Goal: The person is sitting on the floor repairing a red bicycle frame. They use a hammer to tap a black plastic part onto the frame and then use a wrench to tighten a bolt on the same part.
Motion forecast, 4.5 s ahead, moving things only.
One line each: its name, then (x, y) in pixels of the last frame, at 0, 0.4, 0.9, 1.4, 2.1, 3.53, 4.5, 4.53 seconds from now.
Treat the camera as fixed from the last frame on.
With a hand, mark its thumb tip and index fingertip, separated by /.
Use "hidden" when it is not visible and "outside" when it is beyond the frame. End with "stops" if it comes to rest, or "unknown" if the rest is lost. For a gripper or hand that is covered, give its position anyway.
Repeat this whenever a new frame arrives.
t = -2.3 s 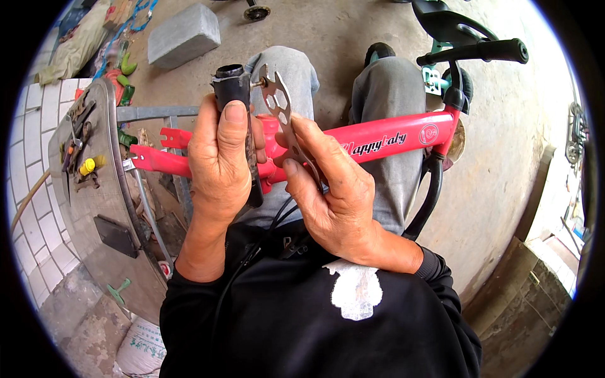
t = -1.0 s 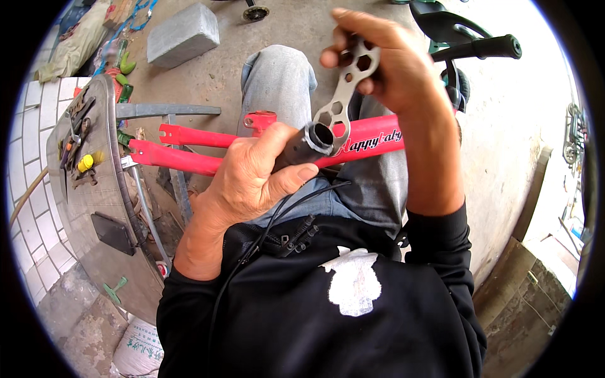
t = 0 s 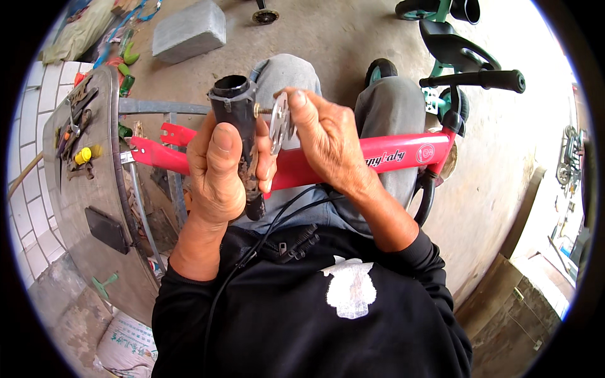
worn black metal tube with clamp bolt: (243, 142) (232, 128) (258, 121) (285, 136) (311, 170) (248, 111) (313, 142) (317, 143)
flat silver multi-hole wrench: (280, 123) (269, 116) (308, 136) (372, 141) (351, 117) (299, 122) (387, 101) (388, 101)
left hand: (215, 124)/(260, 125) (217, 100)/(243, 105) (275, 101)/(272, 112) (310, 129)/(289, 125) (334, 185)/(304, 168) (254, 76)/(266, 95) (337, 148)/(307, 138) (339, 151)/(308, 141)
right hand: (291, 96)/(285, 113) (265, 169)/(258, 163) (295, 186)/(299, 163) (396, 147)/(396, 156) (343, 66)/(341, 82) (272, 178)/(284, 143) (425, 62)/(413, 82) (419, 60)/(409, 79)

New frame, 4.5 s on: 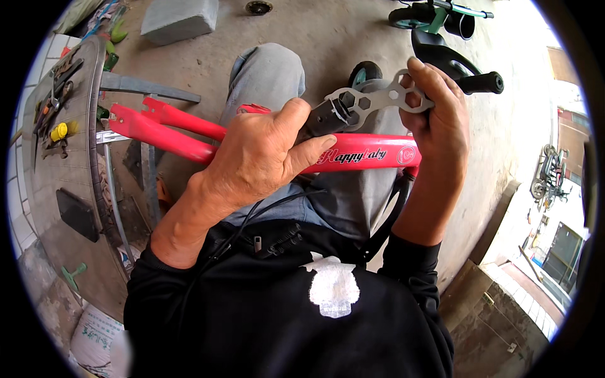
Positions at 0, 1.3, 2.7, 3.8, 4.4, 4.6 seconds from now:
worn black metal tube with clamp bolt: (304, 132) (249, 107) (275, 106) (251, 95) (267, 95) (271, 96)
flat silver multi-hole wrench: (379, 98) (299, 97) (382, 69) (302, 92) (303, 121) (312, 127)
left hand: (327, 142)/(295, 130) (249, 70)/(276, 88) (308, 99)/(283, 105) (267, 79)/(276, 85) (295, 85)/(280, 82) (298, 88)/(281, 83)
right hand: (416, 62)/(402, 79) (302, 70)/(282, 108) (435, 83)/(450, 46) (285, 92)/(272, 111) (283, 184)/(292, 129) (295, 197)/(319, 130)

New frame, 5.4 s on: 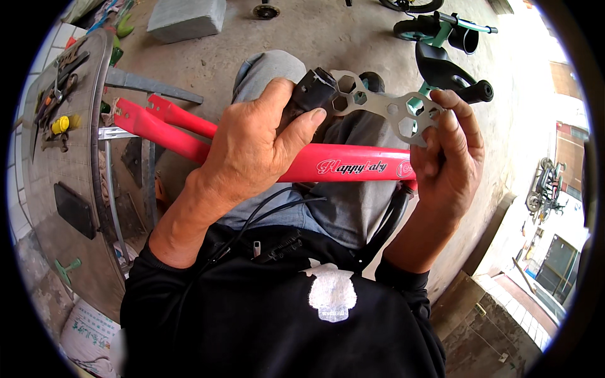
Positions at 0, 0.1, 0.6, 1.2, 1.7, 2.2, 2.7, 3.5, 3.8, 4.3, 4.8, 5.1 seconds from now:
worn black metal tube with clamp bolt: (291, 118) (296, 121) (295, 126) (304, 122) (295, 121) (278, 144) (289, 154) (260, 148) (229, 129) (226, 121) (244, 124) (248, 129)
flat silver multi-hole wrench: (383, 105) (383, 101) (380, 101) (384, 105) (390, 103) (391, 94) (347, 98) (316, 118) (288, 111) (255, 116) (287, 129) (307, 112)
left hand: (319, 115)/(293, 112) (322, 118)/(295, 114) (299, 100)/(292, 127) (323, 122)/(300, 128) (321, 126)/(312, 119) (302, 127)/(305, 143) (322, 152)/(307, 148) (269, 102)/(290, 108) (210, 62)/(256, 72) (202, 55)/(243, 58) (236, 58)/(269, 72) (244, 61)/(277, 78)
right hand: (446, 112)/(431, 90) (448, 95)/(432, 78) (448, 95)/(432, 81) (443, 107)/(432, 98) (450, 112)/(442, 85) (452, 104)/(441, 50) (388, 63)/(356, 60) (354, 81)/(326, 88) (319, 110)/(306, 104) (256, 181)/(282, 134) (265, 174)/(279, 147) (302, 151)/(319, 117)

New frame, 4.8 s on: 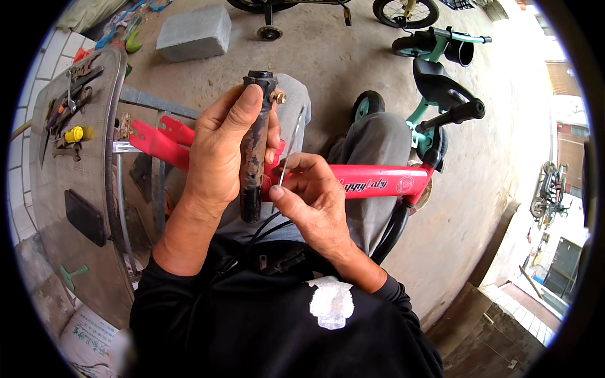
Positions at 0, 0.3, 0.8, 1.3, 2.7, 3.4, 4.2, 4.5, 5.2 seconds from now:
worn black metal tube with clamp bolt: (253, 145) (257, 150) (258, 154) (261, 158) (268, 161) (271, 155) (294, 147) (295, 146) (305, 151)
flat silver multi-hole wrench: (291, 149) (309, 133) (310, 133) (328, 126) (329, 129) (299, 154) (322, 165) (329, 168) (382, 154)
left hand: (246, 86)/(275, 97) (254, 89)/(282, 104) (259, 92)/(283, 110) (268, 96)/(287, 136) (278, 95)/(292, 139) (284, 109)/(294, 119) (317, 140)/(314, 117) (317, 139)/(312, 110) (329, 156)/(323, 125)
right hand: (272, 190)/(285, 166) (305, 169)/(320, 138) (315, 152)/(319, 127) (342, 137)/(335, 114) (337, 137)/(334, 116) (293, 181)/(301, 155) (312, 179)/(314, 158) (294, 215)/(341, 152) (393, 193)/(423, 131)

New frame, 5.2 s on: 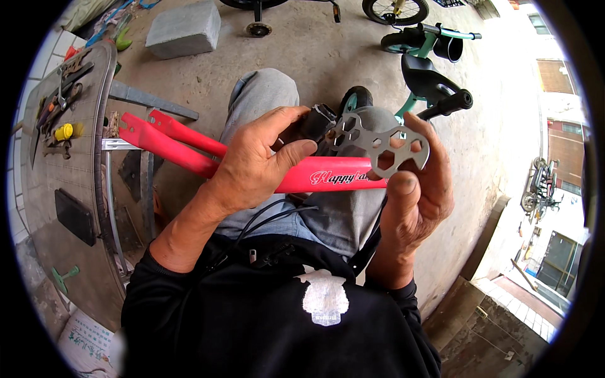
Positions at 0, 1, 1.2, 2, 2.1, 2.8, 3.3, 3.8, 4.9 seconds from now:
worn black metal tube with clamp bolt: (295, 142) (290, 147) (277, 138) (292, 140) (295, 141) (307, 168) (310, 191) (299, 168) (255, 177)
flat silver multi-hole wrench: (372, 142) (322, 137) (310, 136) (326, 173) (334, 174) (383, 165) (372, 173) (328, 171) (310, 160)
left hand: (319, 146)/(313, 116) (294, 130)/(310, 112) (275, 110)/(292, 100) (313, 143)/(311, 113) (317, 145)/(314, 114) (329, 179)/(330, 153) (330, 206)/(339, 171) (313, 157)/(328, 138) (283, 151)/(300, 132)
right hand: (384, 178)/(412, 120) (335, 119)/(321, 121) (317, 142)/(317, 131) (286, 251)/(295, 201) (292, 241)/(306, 200) (426, 164)/(399, 171) (416, 142)/(387, 138) (337, 163)/(310, 173) (258, 187)/(280, 162)

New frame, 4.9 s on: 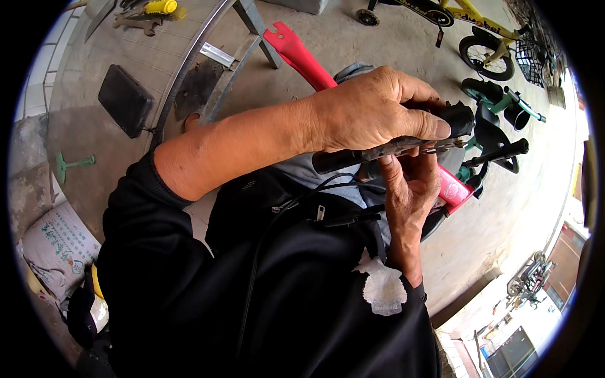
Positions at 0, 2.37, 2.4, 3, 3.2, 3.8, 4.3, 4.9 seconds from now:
worn black metal tube with clamp bolt: (397, 142) (398, 141) (398, 142) (387, 145) (381, 146) (370, 144) (367, 149) (378, 142)
flat silver multi-hole wrench: (430, 151) (434, 143) (436, 142) (439, 141) (440, 141) (434, 134) (422, 150) (424, 145)
left hand: (444, 135)/(443, 127) (424, 106)/(414, 142) (424, 107)/(413, 144) (421, 113)/(402, 151) (421, 119)/(397, 153) (412, 111)/(395, 148) (411, 127)/(388, 155) (418, 109)/(401, 138)
right hand: (379, 152)/(399, 140) (431, 152)/(446, 120) (432, 152)/(447, 120) (448, 150)/(455, 122) (449, 145)/(452, 120) (446, 138)/(450, 121) (430, 155)/(436, 136) (414, 156)/(435, 133)

